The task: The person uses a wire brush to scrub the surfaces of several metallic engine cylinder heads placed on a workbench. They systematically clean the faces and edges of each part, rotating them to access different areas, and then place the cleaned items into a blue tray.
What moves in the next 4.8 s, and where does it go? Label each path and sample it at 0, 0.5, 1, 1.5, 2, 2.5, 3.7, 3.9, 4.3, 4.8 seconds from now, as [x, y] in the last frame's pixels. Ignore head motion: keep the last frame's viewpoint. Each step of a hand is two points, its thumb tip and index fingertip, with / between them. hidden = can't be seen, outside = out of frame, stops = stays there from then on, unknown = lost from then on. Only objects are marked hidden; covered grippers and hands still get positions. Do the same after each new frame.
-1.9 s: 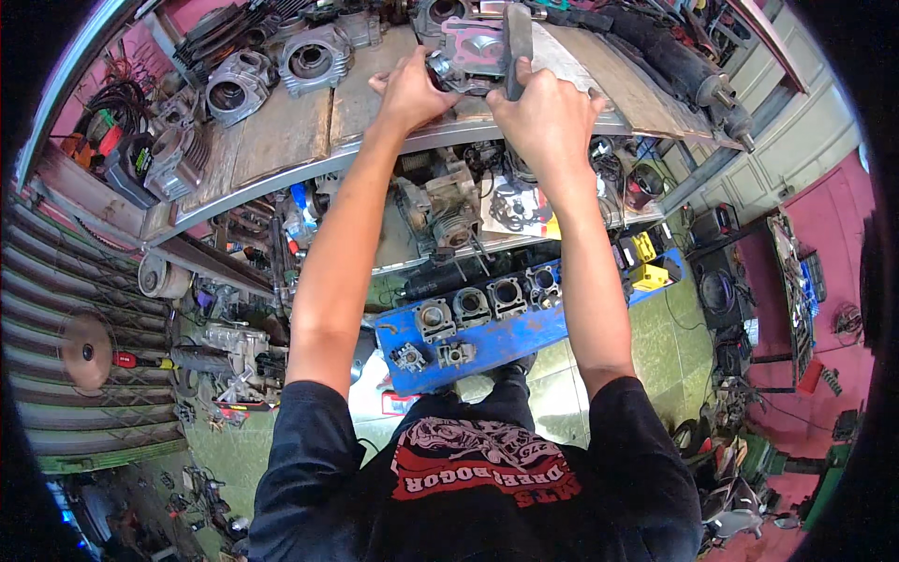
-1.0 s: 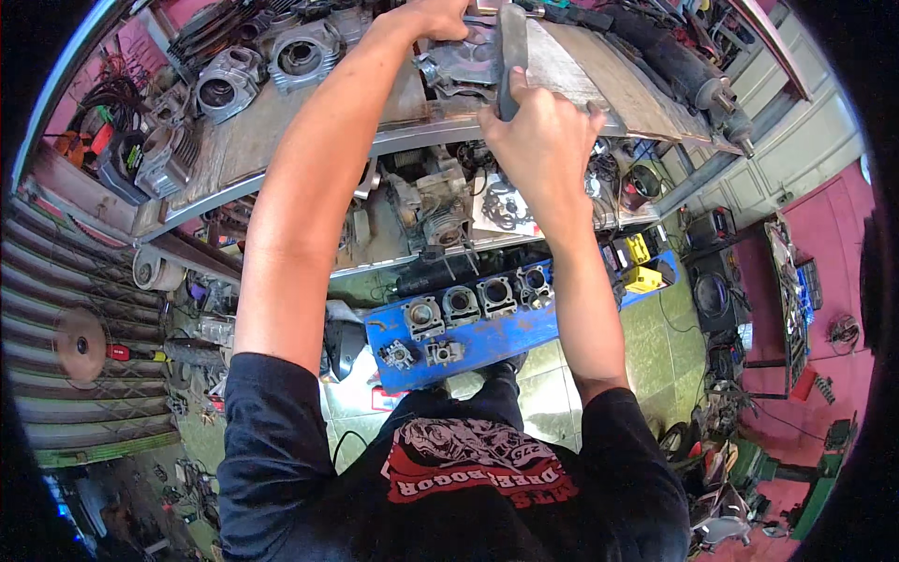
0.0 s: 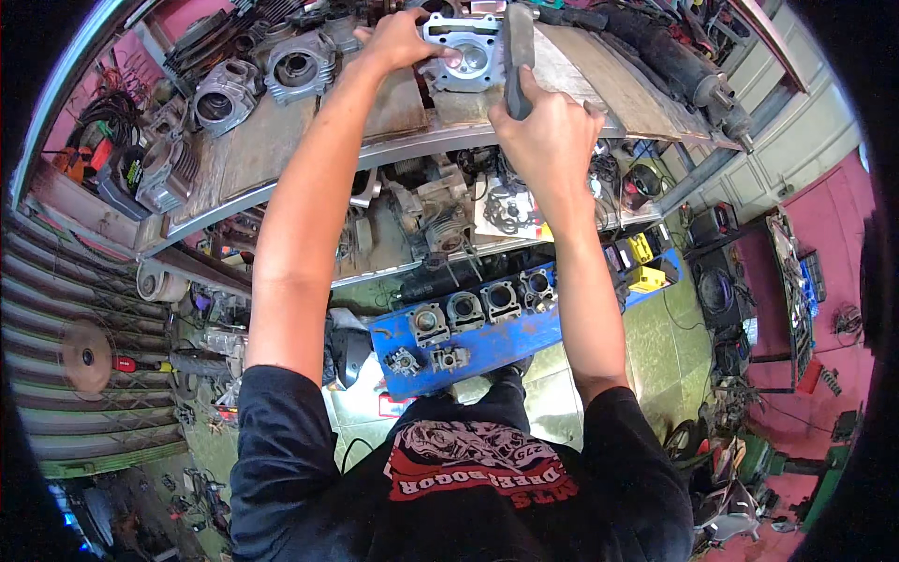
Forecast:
wire brush: [518, 60] [512, 62] [506, 62] [495, 50] [480, 103] [471, 79] [483, 93] [492, 99] [504, 110] [535, 97]
silver cylinder head: [465, 55] [469, 58] [467, 59] [459, 51] [477, 69] stops
left hand: [447, 54]/[420, 11] [460, 64]/[437, 31] [464, 85]/[443, 37] [461, 86]/[431, 39] [455, 106]/[431, 58] [448, 101]/[439, 58] [463, 107]/[438, 57] [453, 108]/[436, 58] [443, 115]/[432, 64] [449, 108]/[437, 60]
right hand: [501, 109]/[527, 78] [496, 109]/[519, 73] [488, 116]/[511, 76] [483, 96]/[503, 56] [469, 162]/[490, 109] [457, 141]/[475, 91] [469, 158]/[488, 109] [475, 169]/[496, 117] [485, 177]/[510, 126] [505, 153]/[533, 111]

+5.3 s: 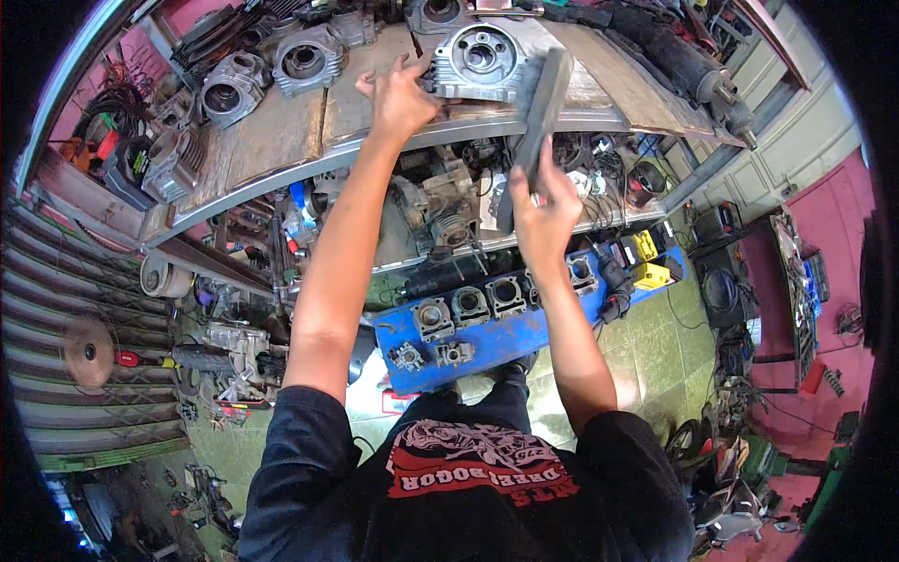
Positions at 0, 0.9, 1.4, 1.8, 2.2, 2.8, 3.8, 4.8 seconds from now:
wire brush: [541, 124] [496, 118] [540, 94] [540, 88] [535, 72] stops
silver cylinder head: [480, 62] [481, 62] [483, 64] [481, 64] [480, 64] [477, 76] [429, 68] [387, 63]
left hand: [439, 95]/[437, 54] [448, 98]/[437, 50] [457, 102]/[434, 55] [457, 98]/[440, 52] [452, 99]/[438, 52] [457, 121]/[437, 64] [411, 89]/[394, 49] [360, 84]/[362, 38]
right hand: [512, 173]/[542, 137] [487, 191]/[509, 143] [530, 86]/[534, 64] [535, 68]/[536, 53] [516, 59]/[526, 24] [503, 50]/[504, 35] [448, 64]/[450, 32] [424, 79]/[404, 26]

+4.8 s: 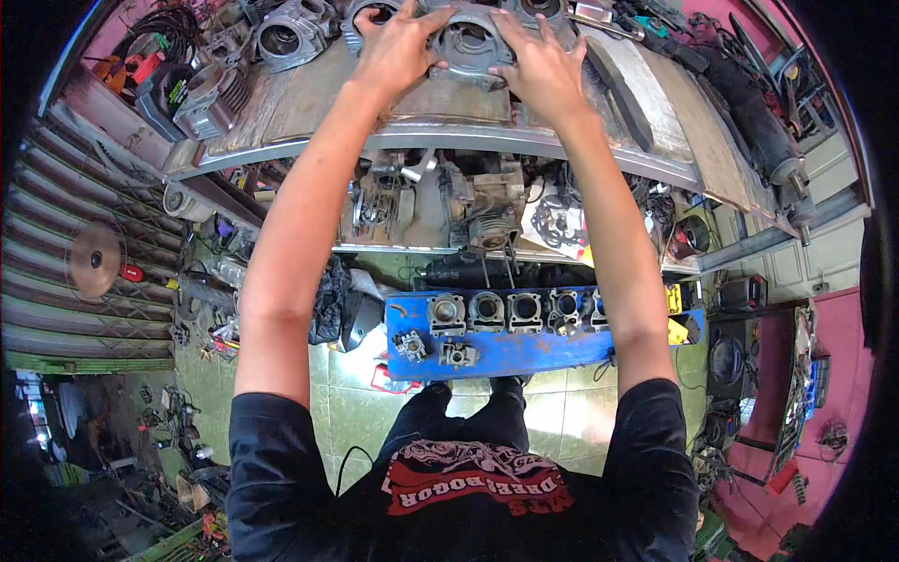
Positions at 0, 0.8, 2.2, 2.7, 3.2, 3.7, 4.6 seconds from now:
silver cylinder head: [471, 45] [480, 26] [494, 20] stops
small dark metal part: hidden hidden hidden hidden [488, 10] [570, 260] [562, 332]
left hand: [435, 59]/[449, 11] [446, 32]/outside [369, 29]/[359, 6] [368, 28]/[361, 7] [468, 29]/[471, 12] [560, 266]/[564, 250] [551, 345]/[551, 330]
right hand: [505, 72]/[499, 10] [514, 39]/outside [418, 32]/outside [419, 25]/outside [491, 16]/outside [567, 259]/[565, 244] [555, 346]/[559, 325]

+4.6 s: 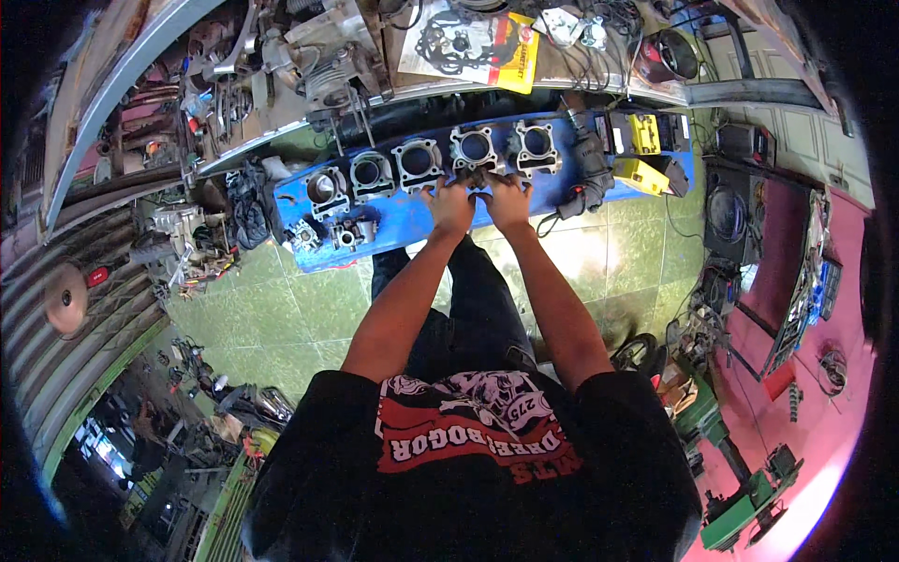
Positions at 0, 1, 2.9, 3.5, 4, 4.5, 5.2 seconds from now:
finned cylinder block with piston: [326, 191] [326, 191] [324, 177] [152, 204] hidden [53, 118] hidden
small dark metal part: [478, 183] [425, 217] [416, 212] stops
left hand: [473, 198]/[471, 179] [430, 228]/[430, 213] [318, 210]/[320, 186] [185, 252]/[155, 220] unknown
right hand: [481, 197]/[482, 171] [437, 224]/[433, 209] [345, 206]/[337, 183] [201, 228]/[173, 210] unknown

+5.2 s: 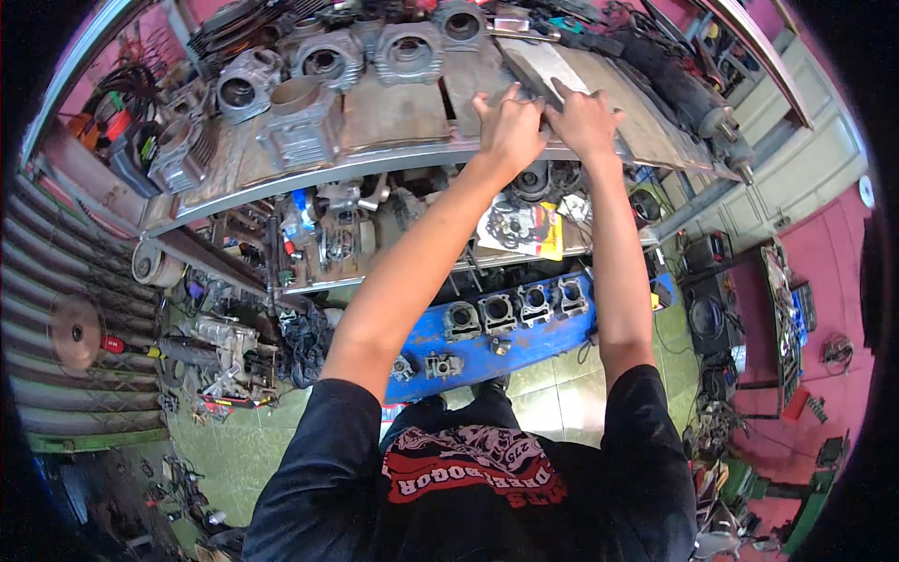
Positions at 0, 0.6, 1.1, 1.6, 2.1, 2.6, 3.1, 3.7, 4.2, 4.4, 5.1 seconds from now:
wire brush: [535, 83] [512, 71] [368, 115] [384, 122] [377, 112] [369, 101] [376, 95] [344, 91] [335, 128] [330, 108] [340, 122]
finned cylinder block with piston: [302, 124] [302, 124] [302, 124] [305, 123] [308, 84] [308, 76] [310, 77] [308, 89] stops
left hand: [543, 129]/[541, 113] [385, 120]/[379, 93] [278, 171]/[279, 126] [298, 123]/[291, 110] [288, 67]/[287, 62] [308, 63]/[294, 48] [320, 104]/[285, 62] [319, 121]/[280, 77] [316, 129]/[277, 83] [317, 127]/[280, 81] [313, 122]/[270, 80]
right hand: [549, 110]/[558, 84] [514, 112]/[543, 112] [377, 174]/[402, 146] [394, 181]/[417, 157] [380, 170]/[381, 126] [371, 159]/[365, 119] [372, 156]/[373, 116] [338, 152]/[336, 110] [330, 195]/[326, 150] [330, 174]/[324, 127] [346, 188]/[337, 143]

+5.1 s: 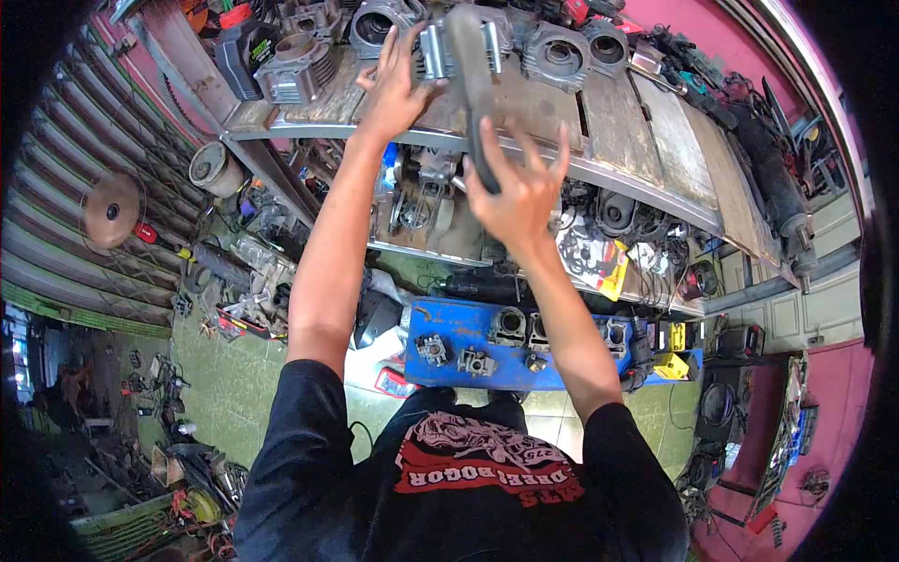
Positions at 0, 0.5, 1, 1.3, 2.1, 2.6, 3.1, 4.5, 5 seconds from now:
wire brush: [476, 96] [494, 79] [474, 90] [494, 77] [488, 95] [508, 123] [537, 135] [614, 186] [608, 187]
finned cylinder block with piston: [459, 51] [462, 58] [459, 53] [456, 52] [454, 54] [467, 68] [491, 76] [597, 119] [599, 115]
left hand: [450, 84]/[420, 27] [452, 91]/[432, 32] [450, 89]/[423, 30] [448, 86]/[420, 28] [452, 87]/[419, 28] [454, 97]/[450, 38] [475, 98]/[490, 56] [557, 122]/[595, 91] [588, 129]/[590, 91]
right hand: [472, 161]/[484, 115] [479, 145]/[493, 102] [468, 156]/[478, 111] [481, 143]/[494, 100] [478, 155]/[488, 112] [495, 182]/[511, 140] [521, 192]/[542, 154] [586, 241]/[612, 210] [583, 241]/[609, 210]

